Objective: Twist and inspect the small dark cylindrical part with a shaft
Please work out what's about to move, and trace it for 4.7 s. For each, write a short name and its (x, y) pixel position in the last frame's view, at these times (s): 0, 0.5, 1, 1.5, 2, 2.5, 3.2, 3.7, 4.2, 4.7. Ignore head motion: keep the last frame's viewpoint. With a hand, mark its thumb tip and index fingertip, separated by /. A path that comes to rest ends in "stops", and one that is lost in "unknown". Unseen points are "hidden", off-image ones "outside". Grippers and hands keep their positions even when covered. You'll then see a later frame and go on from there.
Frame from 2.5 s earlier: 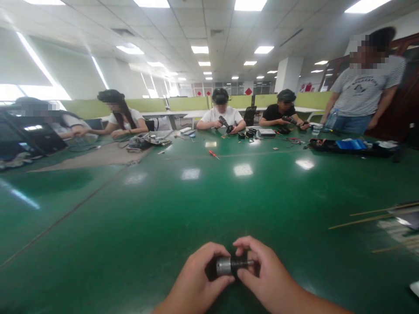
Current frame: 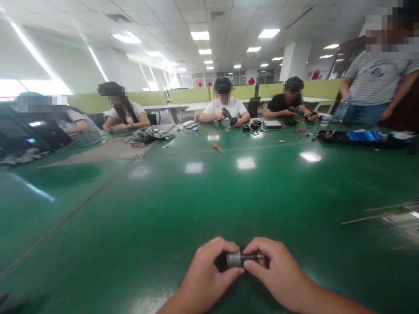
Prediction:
small dark and silver cylindrical part with a shaft: (240, 259) (239, 257) (240, 257) (240, 256) (238, 256) (237, 254) (236, 254) (234, 253) (234, 252) (232, 250)
left hand: (241, 268)/(238, 257) (240, 266)/(238, 257) (238, 265)/(238, 255) (237, 264)/(236, 254) (236, 263)/(235, 253) (235, 263)/(233, 252) (234, 262)/(233, 251) (233, 261)/(230, 250) (232, 260)/(230, 250) (231, 258)/(228, 248)
right hand: (247, 264)/(244, 264) (246, 264)/(244, 262) (247, 263)/(246, 262) (246, 262)/(245, 260) (247, 260)/(246, 259) (247, 262)/(245, 258) (248, 259)/(247, 256) (249, 256)/(248, 254) (249, 253)/(248, 251) (249, 252)/(249, 251)

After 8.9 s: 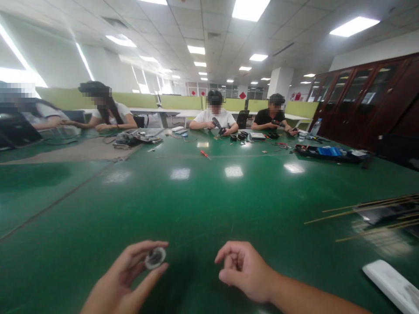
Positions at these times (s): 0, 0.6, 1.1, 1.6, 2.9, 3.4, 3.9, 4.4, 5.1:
small dark and silver cylindrical part with a shaft: (155, 257) (218, 253) stops
left hand: (176, 262)/(172, 246) (214, 260)/(216, 245) (216, 261)/(216, 248) (216, 262)/(216, 248) (215, 261)/(215, 246) stops
right hand: (217, 280)/(215, 265) (226, 264)/(221, 245) (222, 260)/(219, 254) (222, 260)/(221, 255) (223, 259)/(224, 254) (222, 260)/(225, 255) (223, 260)/(225, 255) (222, 259)/(226, 255) (221, 256)/(227, 253)

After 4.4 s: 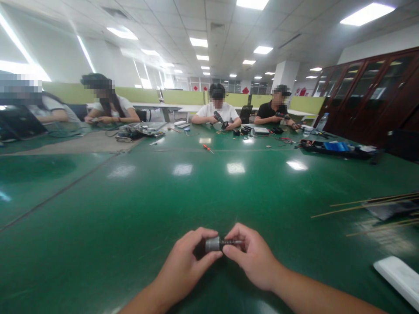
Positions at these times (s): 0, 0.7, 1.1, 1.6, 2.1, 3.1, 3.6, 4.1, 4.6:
small dark and silver cylindrical part with a shaft: (220, 244) (219, 243) (218, 243) (217, 241) (217, 241) (217, 238) (215, 237) stops
left hand: (217, 252)/(216, 238) (215, 252)/(215, 238) (215, 251)/(215, 237) (214, 248)/(215, 235) (214, 249)/(215, 236) (214, 245)/(214, 233) (213, 243)/(212, 231) stops
right hand: (224, 251)/(228, 247) (223, 247)/(229, 245) (224, 246)/(230, 244) (224, 244)/(231, 243) (225, 244)/(232, 243) (227, 242)/(232, 241) (228, 240)/(232, 239) (228, 238)/(234, 239) (230, 237)/(234, 238)

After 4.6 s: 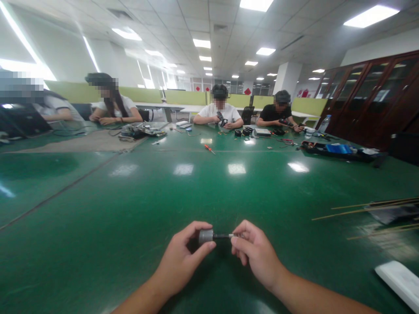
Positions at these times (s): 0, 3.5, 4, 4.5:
small dark and silver cylindrical part with a shaft: (215, 235) hidden hidden (163, 252)
right hand: (231, 237)/(235, 238) (212, 303)/(206, 292) (212, 309)/(206, 293) (219, 267)/(218, 252)

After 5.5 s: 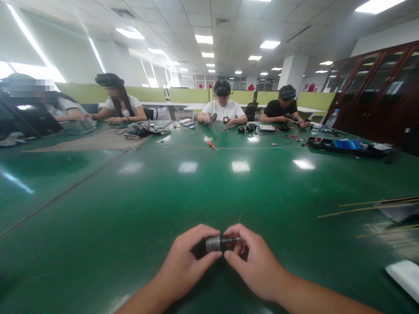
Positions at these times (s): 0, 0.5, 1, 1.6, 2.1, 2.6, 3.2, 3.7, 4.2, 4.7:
right hand: (228, 256)/(223, 241) (225, 253)/(223, 249) (227, 250)/(224, 249) (227, 250)/(224, 249) (227, 249)/(224, 247) (227, 249)/(224, 247) (227, 247)/(225, 245) stops

